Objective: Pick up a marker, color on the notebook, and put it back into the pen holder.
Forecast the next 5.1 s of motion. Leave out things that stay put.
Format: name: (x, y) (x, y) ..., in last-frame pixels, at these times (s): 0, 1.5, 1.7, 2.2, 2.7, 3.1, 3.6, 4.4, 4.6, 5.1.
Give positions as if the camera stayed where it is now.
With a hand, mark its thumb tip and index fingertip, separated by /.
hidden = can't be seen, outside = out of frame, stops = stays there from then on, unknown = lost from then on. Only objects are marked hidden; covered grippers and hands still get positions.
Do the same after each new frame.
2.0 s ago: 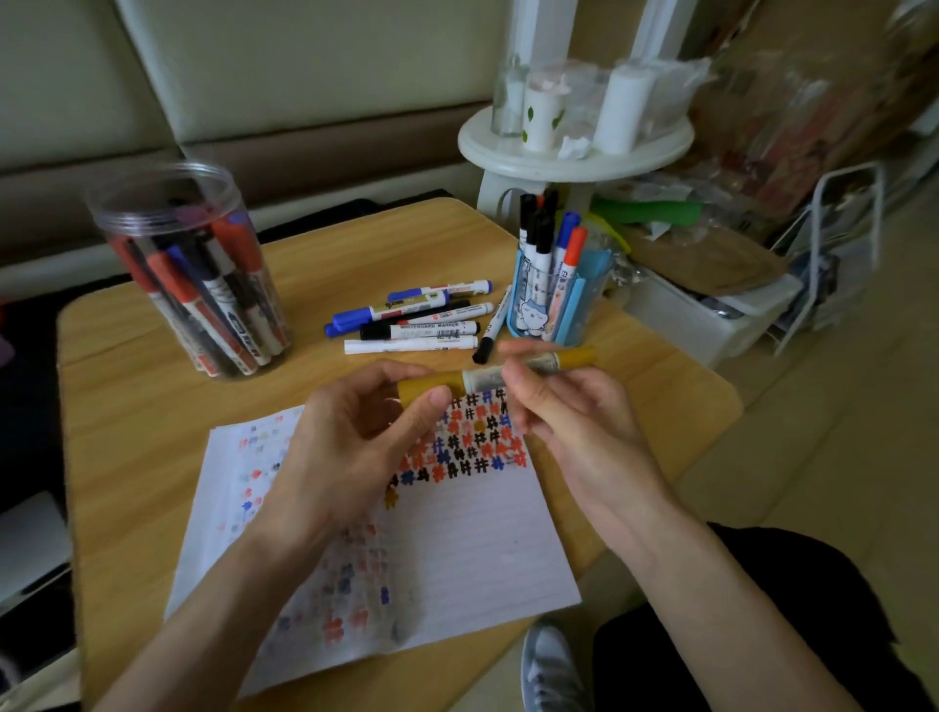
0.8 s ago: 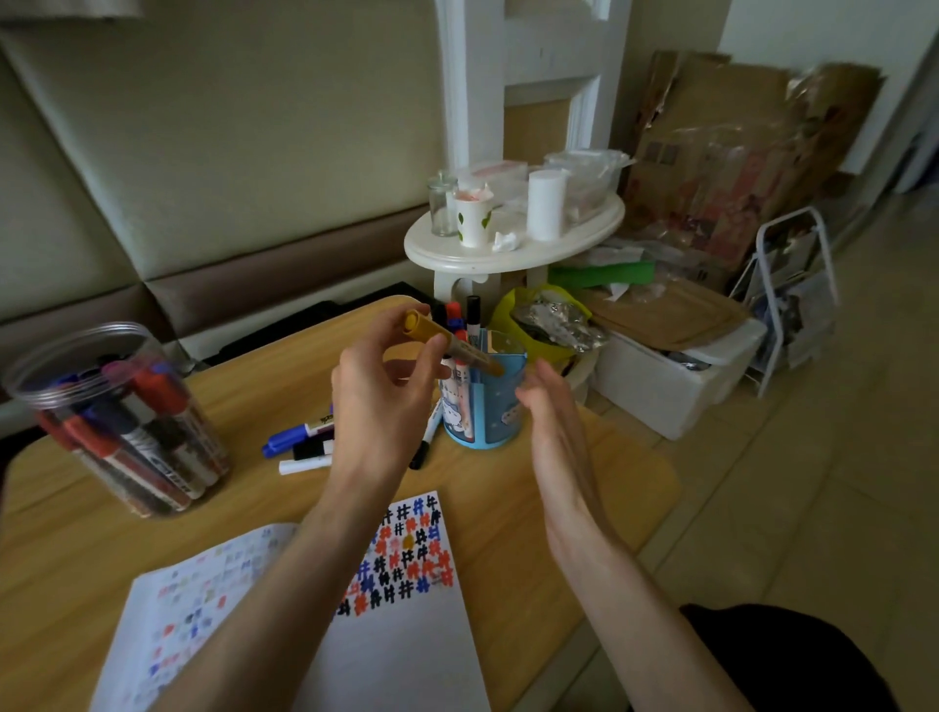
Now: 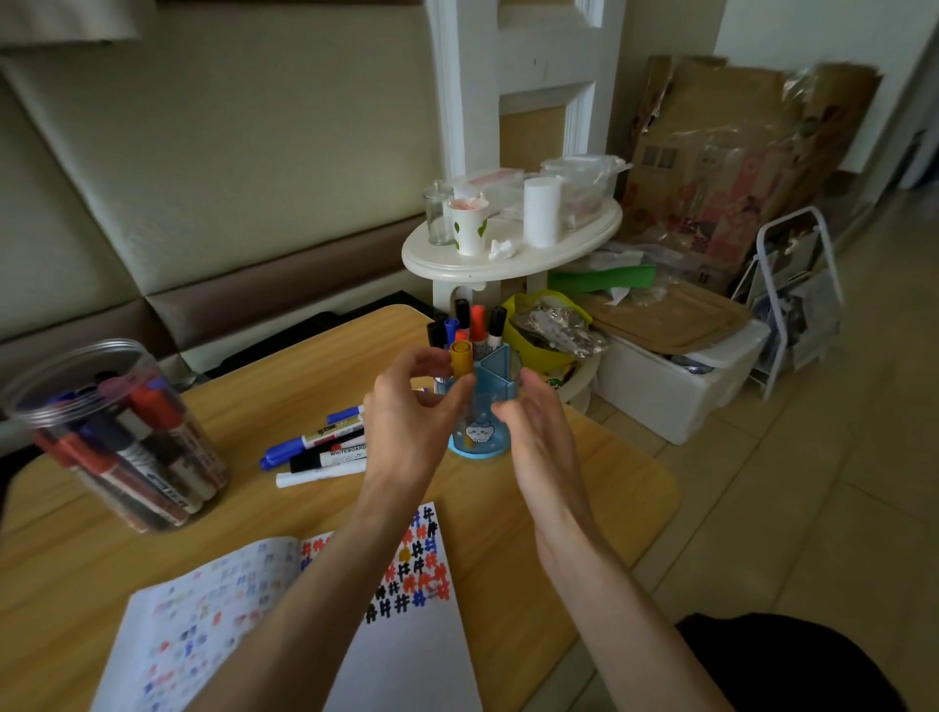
yellow marker: (462, 385) (457, 349) stops
slim white marker with black cap: (419, 449) (419, 449) (416, 451) (409, 436) (326, 514) (308, 541) (376, 514) (451, 503) (474, 522) (387, 563)
left hand: (468, 376)/(450, 354) (270, 553)/(273, 535) (279, 555)/(281, 537) (289, 573)/(285, 546) (307, 579)/(319, 529) (305, 574)/(321, 549) (316, 609)/(341, 601) (270, 644)/(295, 621) (262, 624)/(279, 610) (251, 628)/(276, 607)
right hand: (498, 401)/(519, 361) (391, 488)/(388, 471) (384, 478)/(411, 484) (397, 470)/(411, 487) (331, 582)/(342, 581) (326, 594)/(327, 607) (341, 561)/(340, 572) (396, 542)/(397, 552) (406, 555)/(410, 548) (319, 611)/(325, 607)

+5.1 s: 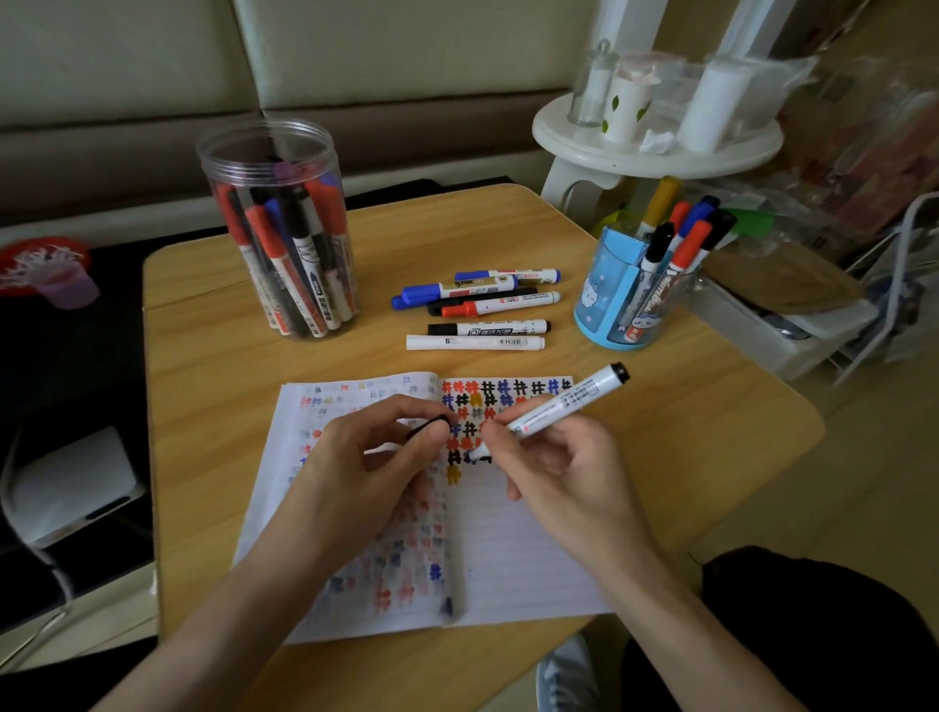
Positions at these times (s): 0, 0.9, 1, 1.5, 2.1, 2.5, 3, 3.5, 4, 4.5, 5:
slim white marker with black cap: (552, 411) (540, 423) (541, 422) (541, 423) (563, 410) (574, 398) (572, 408) (593, 398) (600, 377) (624, 355) (618, 193)
left hand: (443, 428)/(455, 419) (435, 430)/(447, 424) (435, 429)/(448, 423) (437, 426)/(446, 421) (424, 417)/(449, 411) (450, 432)/(456, 420) (479, 431)/(483, 414) (492, 427)/(506, 404) (520, 414)/(522, 396) (554, 373)/(554, 355) (580, 158)/(582, 114)
right hand: (492, 434)/(496, 433) (479, 447)/(487, 453) (477, 449)/(487, 455) (479, 447)/(486, 456) (499, 433)/(502, 430) (518, 417)/(514, 411) (512, 423)/(514, 411) (562, 397)/(531, 402) (584, 378)/(570, 376) (666, 354)/(649, 342) (676, 301)/(701, 268)

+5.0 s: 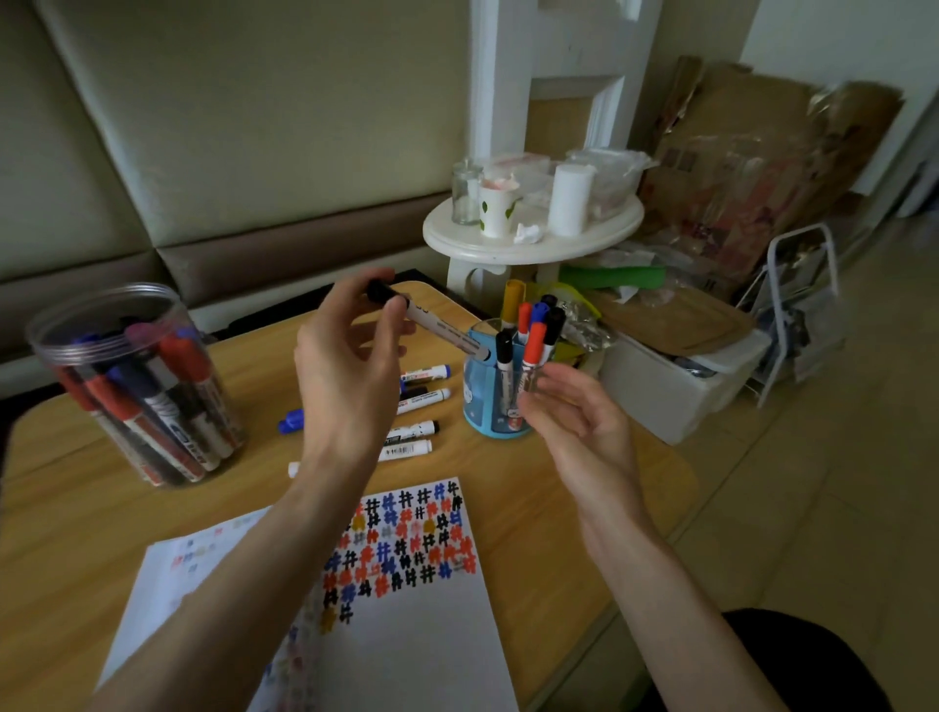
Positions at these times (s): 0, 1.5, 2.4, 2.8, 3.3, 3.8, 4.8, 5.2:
slim white marker with black cap: (433, 323) (491, 370) stops
all-white marker: (393, 452) (363, 460) (444, 475) (445, 496) (448, 502) (459, 509) (454, 526) (470, 511)
left hand: (393, 298)/(387, 263) (305, 477)/(303, 450) (340, 529)/(357, 551) (329, 559)/(345, 600) (336, 565)/(361, 554) (285, 583)/(305, 553) (301, 572)/(322, 547) (311, 587)/(327, 553)
right hand: (522, 400)/(540, 366) (481, 428)/(497, 383) (397, 495)/(388, 522) (388, 525)/(372, 534) (371, 533)/(362, 545) (379, 560)/(378, 559) (371, 572)/(375, 580) (386, 553)/(380, 554)

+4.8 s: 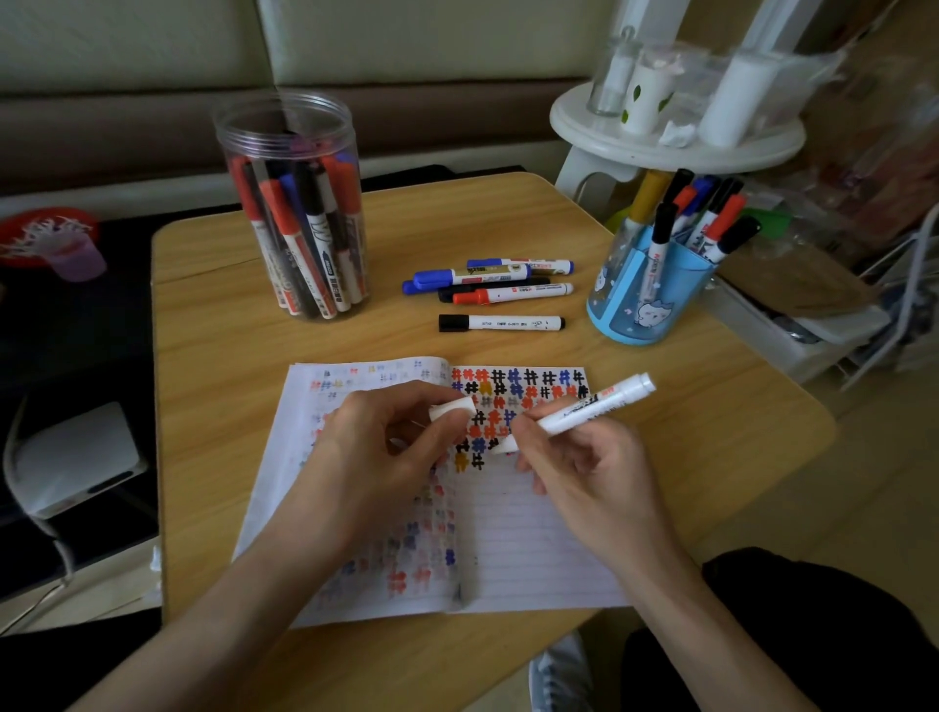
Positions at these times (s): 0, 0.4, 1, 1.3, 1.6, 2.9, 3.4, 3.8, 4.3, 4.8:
all-white marker: (575, 414) (596, 402) (599, 402) (613, 390) (767, 396) hidden hidden hidden hidden hidden
thick white marker with black cap: (500, 321) (500, 321) (500, 321) (500, 321) (500, 321) (500, 321) (500, 321) (500, 321) (503, 332) (541, 345)
left hand: (467, 408)/(475, 394) (468, 425)/(483, 400) (510, 425)/(528, 406) (542, 426)/(552, 409) (673, 464)/(660, 416) (509, 394)/(518, 374) (483, 384)/(492, 362) (488, 358)/(496, 346) (460, 355)/(455, 317) (491, 365)/(492, 344)
right hand: (521, 427)/(516, 437) (539, 413)/(529, 413) (547, 422)/(538, 408) (571, 413)/(560, 396) (798, 386)/(745, 396) (657, 358)/(653, 339) (580, 357)/(575, 339) (513, 338)/(518, 295) (501, 347)/(500, 328) (547, 361)/(553, 340)

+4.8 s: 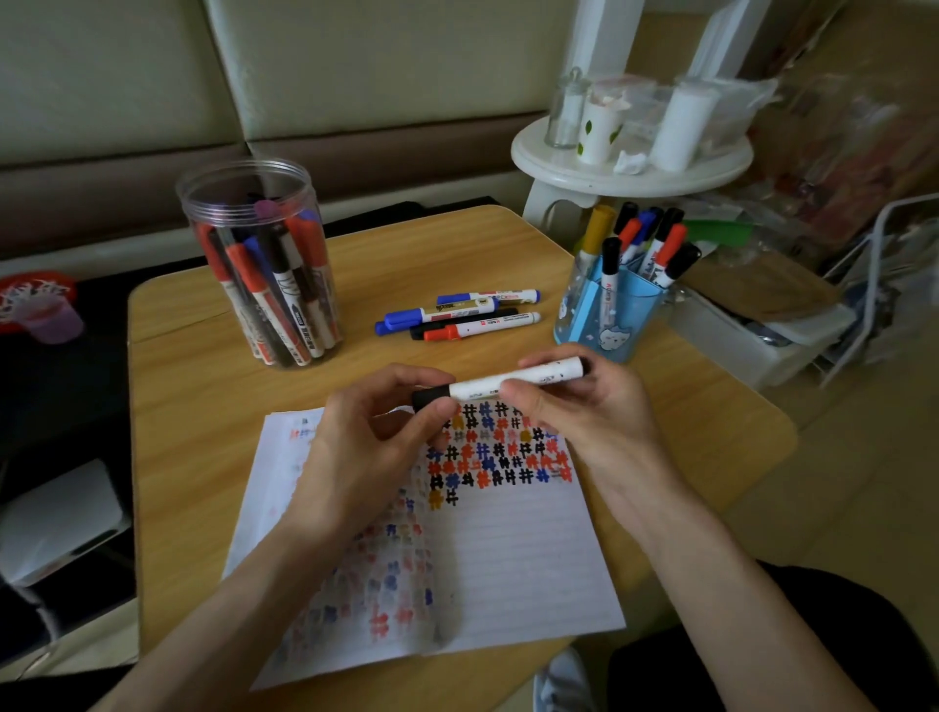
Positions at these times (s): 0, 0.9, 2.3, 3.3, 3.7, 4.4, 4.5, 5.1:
thick white marker with black cap: (502, 382) (570, 418) (538, 447) (548, 419) (555, 421) (660, 391) (735, 402) hidden
left hand: (455, 405)/(456, 384) (442, 431)/(450, 415) (438, 433)/(442, 410) (455, 446)/(466, 424) (478, 441)/(488, 414) (598, 462)/(593, 418) (650, 465)/(637, 416) (867, 535)/(839, 484)
right hand: (508, 397)/(514, 376) (529, 427)/(522, 436) (489, 463)/(490, 468) (521, 416)/(508, 428) (520, 426)/(510, 417) (663, 372)/(626, 388) (730, 384)/(690, 397) (933, 527)/outside

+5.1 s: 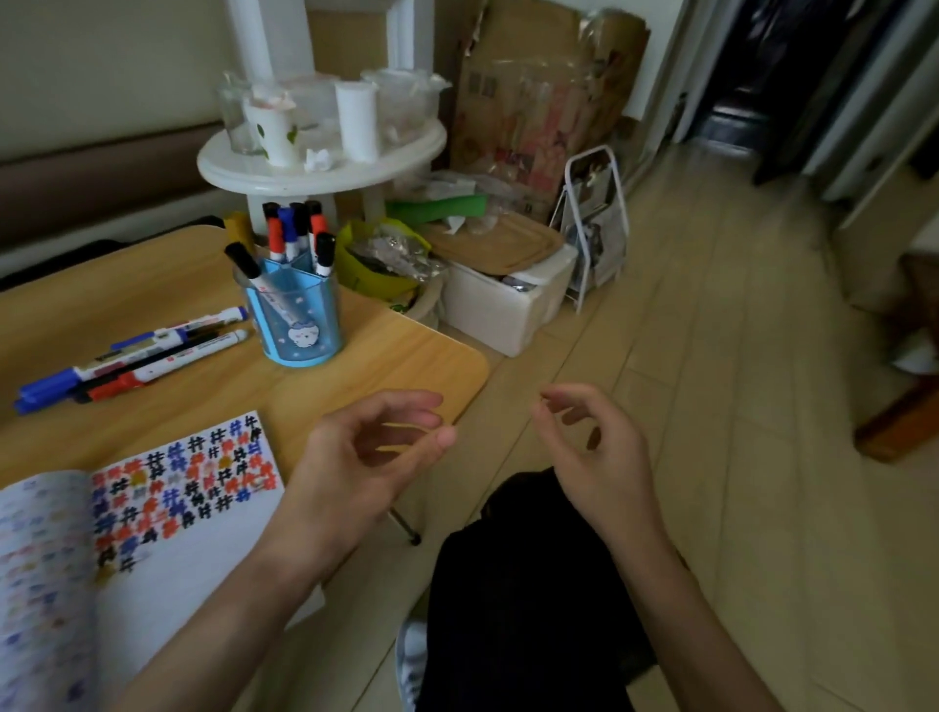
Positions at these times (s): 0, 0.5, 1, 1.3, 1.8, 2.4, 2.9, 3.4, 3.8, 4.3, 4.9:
white and gold marker with blue cap: (106, 367) (106, 367) (106, 367) (106, 367) (111, 396) (118, 433) (120, 434) (98, 406) (153, 439) (192, 439) (176, 453)
white marker with red cap: (172, 364) (172, 364) (172, 364) (172, 364) (199, 383) (198, 424) (203, 416) stops
small white marker with blue cap: (183, 327) (183, 327) (183, 327) (183, 327) (200, 347) (210, 366) (219, 357) stops
all-black marker: (150, 363) (150, 363) (150, 363) (150, 363) (131, 399) (163, 400) stops
dark marker with blue cap: hidden hidden hidden hidden hidden (21, 422) (43, 412) stops
left hand: (451, 440)/(445, 405) (118, 504)/(129, 468) outside outside (24, 496)/outside (27, 521)/(26, 467) (23, 504)/(10, 464) (14, 496)/outside (79, 484)/(87, 441) (88, 488)/(114, 483) (85, 518)/(117, 492)
right hand: (535, 409)/(540, 399) (249, 404)/(255, 396) (24, 433)/(69, 365) (21, 368)/(71, 326) (55, 377)/(101, 366) (134, 406)/(131, 369) (149, 415)/(153, 398) (134, 402)/(131, 393) (179, 411)/(186, 402) (145, 448)/(154, 470) (105, 467)/(132, 518)

